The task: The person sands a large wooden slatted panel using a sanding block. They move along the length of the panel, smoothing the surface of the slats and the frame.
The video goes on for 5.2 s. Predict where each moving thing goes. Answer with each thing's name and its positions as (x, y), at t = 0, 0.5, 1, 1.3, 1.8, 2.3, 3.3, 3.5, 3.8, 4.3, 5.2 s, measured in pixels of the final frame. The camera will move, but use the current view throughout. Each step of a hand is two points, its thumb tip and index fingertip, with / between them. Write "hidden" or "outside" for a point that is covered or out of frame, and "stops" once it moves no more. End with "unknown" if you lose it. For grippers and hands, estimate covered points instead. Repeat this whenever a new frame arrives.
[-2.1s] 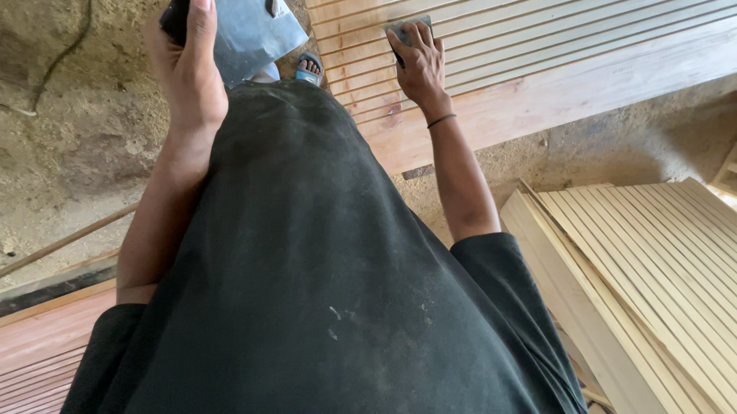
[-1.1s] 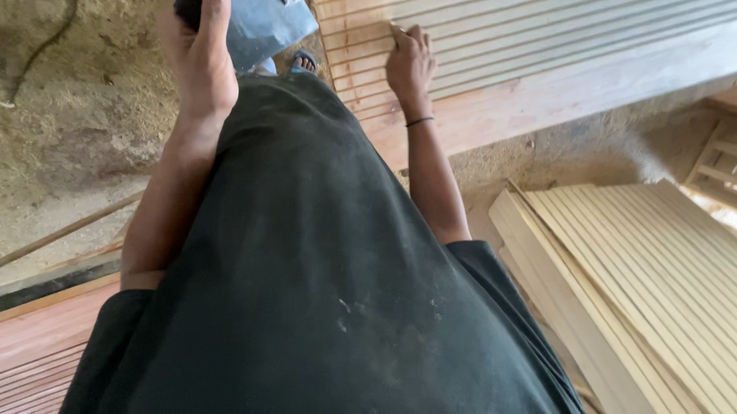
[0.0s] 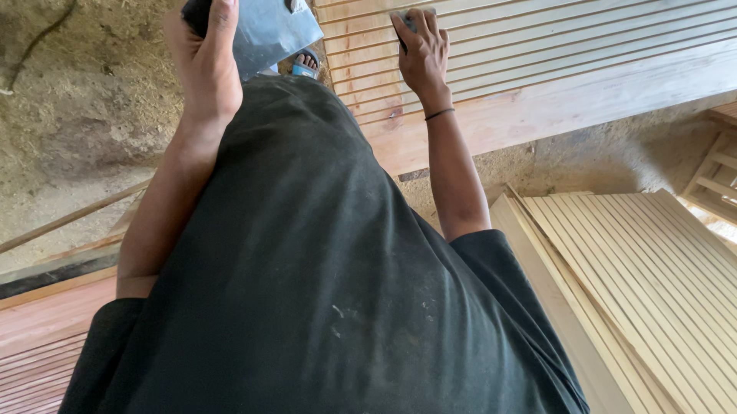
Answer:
large metal putty plate with black grip: (256, 23) (242, 21) (253, 9) (245, 8) (248, 13) (210, 10) outside outside outside outside outside
small dark scraper blade: (412, 28) (421, 26) (391, 37) (412, 13) (414, 8) (423, 3) outside outside outside outside outside
left hand: outside/(225, 42) outside/(211, 38) outside/(222, 21) outside/(213, 24) outside/(217, 28) outside/(188, 16) outside/(211, 7) outside outside/(211, 3) outside outside
right hand: (402, 41)/(394, 16) (422, 33)/(408, 20) (390, 40)/(380, 29) (409, 25)/(394, 1) (405, 25)/outside (422, 9)/outside (405, 9)/outside (411, 15)/outside outside (395, 6)/outside (413, 0)/outside

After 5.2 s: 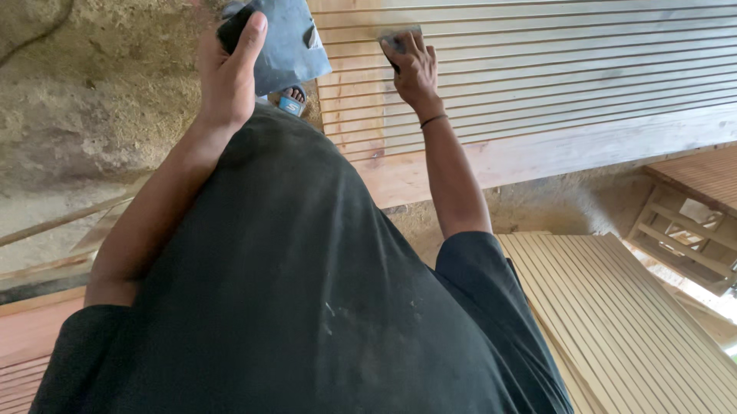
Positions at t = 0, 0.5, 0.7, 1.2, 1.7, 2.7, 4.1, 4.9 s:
large metal putty plate with black grip: (276, 41) (263, 39) (258, 16) outside outside outside outside outside
small dark scraper blade: (402, 47) (395, 47) (375, 46) (402, 18) outside (427, 13) (400, 1) (381, 4)
left hand: (256, 24)/(248, 62) (240, 15)/(234, 43) (235, 5)/outside outside outside outside outside outside
right hand: (398, 66)/(381, 44) (395, 50)/(391, 34) (375, 48)/(369, 38) (400, 51)/(418, 7) (330, 23)/outside (419, 22)/outside (383, 23)/outside (375, 15)/outside

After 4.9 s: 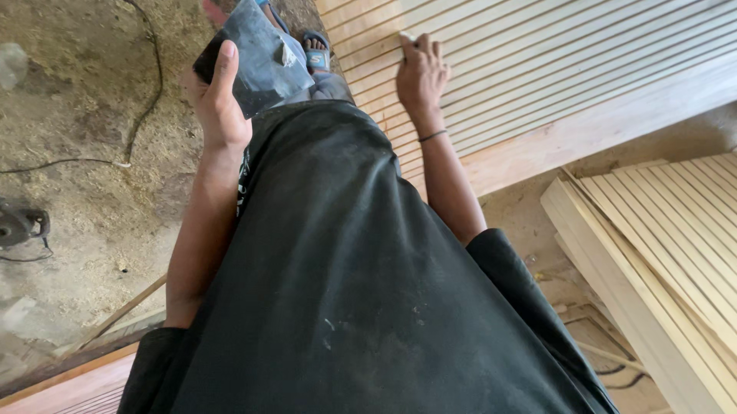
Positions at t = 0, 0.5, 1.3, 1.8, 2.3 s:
large metal putty plate with black grip: (253, 61) (255, 57) (264, 60) (237, 71) (258, 62)
small dark scraper blade: (411, 45) (424, 34) (428, 33) (420, 31) (416, 24)
left hand: (227, 58)/(235, 59) (227, 48)/(232, 53) (243, 61)/(243, 47) (218, 79)/(206, 55) (231, 54)/(238, 64)
right hand: (407, 57)/(402, 38) (413, 52)/(402, 29) (419, 49)/(404, 30) (422, 36)/(413, 20) (408, 37)/(396, 17)

